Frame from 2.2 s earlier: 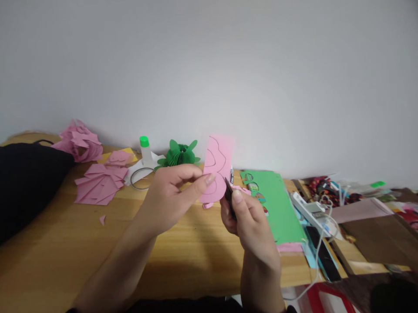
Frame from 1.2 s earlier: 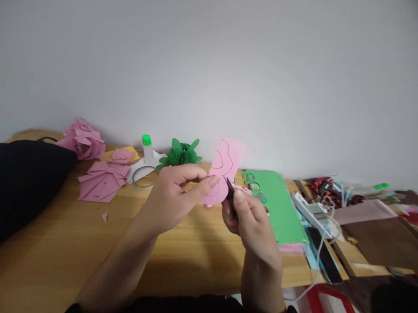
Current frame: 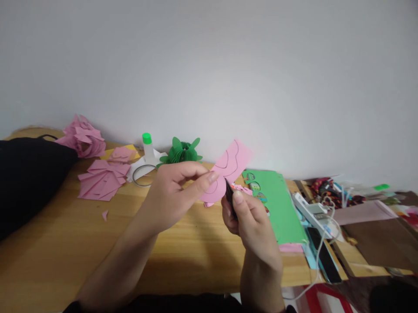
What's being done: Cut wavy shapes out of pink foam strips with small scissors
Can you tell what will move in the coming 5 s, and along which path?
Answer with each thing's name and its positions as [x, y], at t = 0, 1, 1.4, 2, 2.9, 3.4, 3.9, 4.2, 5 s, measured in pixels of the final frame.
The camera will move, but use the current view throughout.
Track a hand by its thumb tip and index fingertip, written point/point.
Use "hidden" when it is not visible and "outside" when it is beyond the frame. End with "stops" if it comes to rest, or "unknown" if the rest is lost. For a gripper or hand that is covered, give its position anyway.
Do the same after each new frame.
pink foam strip with drawn wavy lines: [223, 171] [223, 174] [224, 177] [213, 177] [217, 171] [218, 170] [213, 165] [217, 173] [231, 182]
small black scissors: [231, 196] [230, 197] [230, 198] [224, 199] [238, 203] [243, 199] [236, 201] [239, 199] [239, 193]
left hand: [215, 173]/[209, 199] [214, 177]/[210, 197] [213, 178]/[205, 197] [208, 171]/[208, 182] [214, 167]/[204, 180] [215, 169]/[210, 179] [214, 165]/[207, 171] [214, 169]/[211, 175] [228, 181]/[228, 184]
right hand: [232, 191]/[231, 219] [233, 192]/[232, 219] [233, 194]/[234, 222] [227, 200]/[228, 224] [241, 195]/[226, 218] [247, 188]/[228, 209] [243, 192]/[223, 211] [241, 189]/[224, 209] [237, 187]/[225, 209]

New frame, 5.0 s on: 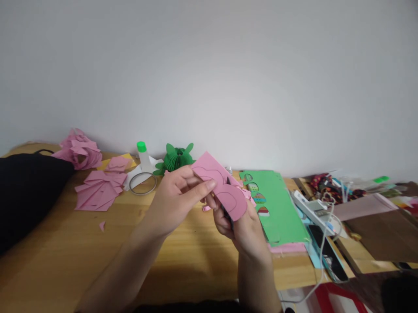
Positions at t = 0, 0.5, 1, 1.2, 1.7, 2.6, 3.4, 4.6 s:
right hand: [227, 189]/[218, 211] [223, 189]/[216, 207] [227, 187]/[217, 208] [226, 187]/[217, 208] [225, 188]/[218, 209] [218, 198]/[218, 209] [220, 194]/[223, 220] [220, 195]/[221, 218]

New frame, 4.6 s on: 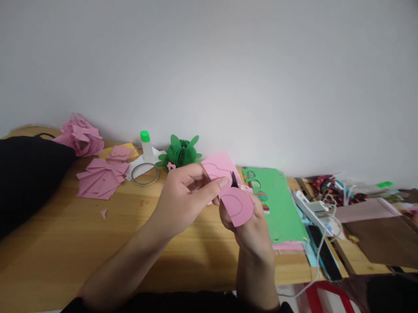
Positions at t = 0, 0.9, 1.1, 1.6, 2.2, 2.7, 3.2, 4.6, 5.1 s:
pink foam strip with drawn wavy lines: [228, 189] [227, 192] [226, 192] [223, 192] [221, 194] [217, 192] [213, 190] [210, 189] [213, 195]
small black scissors: [236, 185] [235, 186] [234, 187] [233, 189] [233, 191] [231, 193] [230, 195] [226, 191] [229, 194]
left hand: [227, 181]/[224, 188] [226, 183]/[228, 186] [227, 184]/[229, 187] [225, 178]/[216, 193] [226, 180]/[218, 194] [226, 178]/[224, 190] [222, 177]/[222, 189] [217, 178]/[209, 191] [220, 177]/[210, 197]
right hand: [226, 191]/[227, 214] [236, 186]/[224, 214] [235, 186]/[222, 210] [235, 188]/[231, 214] [235, 188]/[231, 213] [234, 188]/[229, 216] [232, 188]/[229, 215] stops

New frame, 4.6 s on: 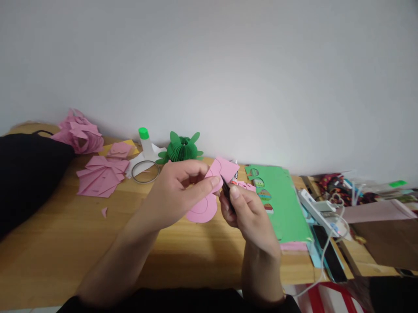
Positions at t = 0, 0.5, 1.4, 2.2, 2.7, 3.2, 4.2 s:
pink foam strip with drawn wavy lines: [210, 191] [213, 198] [212, 199] [217, 203] [221, 201] [223, 204] [234, 209]
small black scissors: [227, 193] [230, 196] [230, 196] [231, 192] [232, 191] [233, 187] [235, 184]
left hand: [217, 179]/[208, 194] [220, 178]/[209, 200] [217, 179]/[206, 202] [222, 184]/[206, 207] [222, 183]/[198, 203] [224, 181]/[203, 203] [230, 186]/[203, 205]
right hand: [230, 187]/[229, 213] [232, 189]/[228, 215] [232, 190]/[230, 217] [234, 187]/[227, 215] [234, 186]/[229, 215] [234, 185]/[227, 214] [239, 183]/[230, 212]

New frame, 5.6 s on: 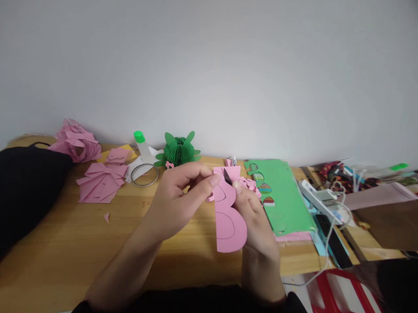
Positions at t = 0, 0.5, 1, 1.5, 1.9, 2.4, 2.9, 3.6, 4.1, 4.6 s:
pink foam strip with drawn wavy lines: [227, 209] [222, 207] [215, 201] [212, 200] [210, 203] [207, 208] [208, 213] [254, 208] [263, 190] [239, 212]
small black scissors: [229, 181] [229, 184] [228, 188] [228, 190] [228, 193] [228, 196] [232, 200] [272, 204] [282, 190] [264, 220]
left hand: [215, 176]/[209, 197] [217, 176]/[208, 196] [216, 175]/[214, 192] [218, 175]/[214, 193] [215, 178]/[214, 196] [214, 183]/[210, 202] [220, 189]/[214, 204] [264, 194]/[258, 202] [273, 178]/[266, 182] [230, 204]/[221, 209]
right hand: [232, 180]/[226, 209] [230, 182]/[228, 211] [230, 182]/[228, 211] [230, 183]/[228, 212] [231, 186]/[229, 215] [231, 188]/[232, 218] [234, 192]/[238, 223] [275, 197]/[276, 221] [288, 180]/[276, 197] [246, 223]/[258, 233]

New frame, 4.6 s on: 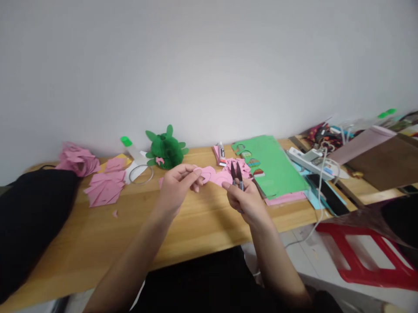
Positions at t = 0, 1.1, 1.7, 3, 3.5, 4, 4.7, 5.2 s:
pink foam strip with drawn wavy lines: [214, 177] [184, 171] [186, 167] [189, 173] [190, 174] [190, 175] [187, 172] [188, 170]
small black scissors: [238, 178] [205, 186] [207, 180] [213, 186] [216, 189] stops
left hand: [205, 171]/[199, 177] [193, 170]/[192, 175] [196, 168]/[193, 172] [199, 174]/[198, 178] [202, 176]/[197, 179] [202, 175]/[203, 184] [200, 175]/[198, 187] [199, 175]/[199, 182]
right hand: [221, 183]/[237, 192] [208, 178]/[201, 195] [210, 171]/[204, 190] [215, 179]/[210, 201] [217, 182]/[213, 203] [218, 184]/[214, 205] stops

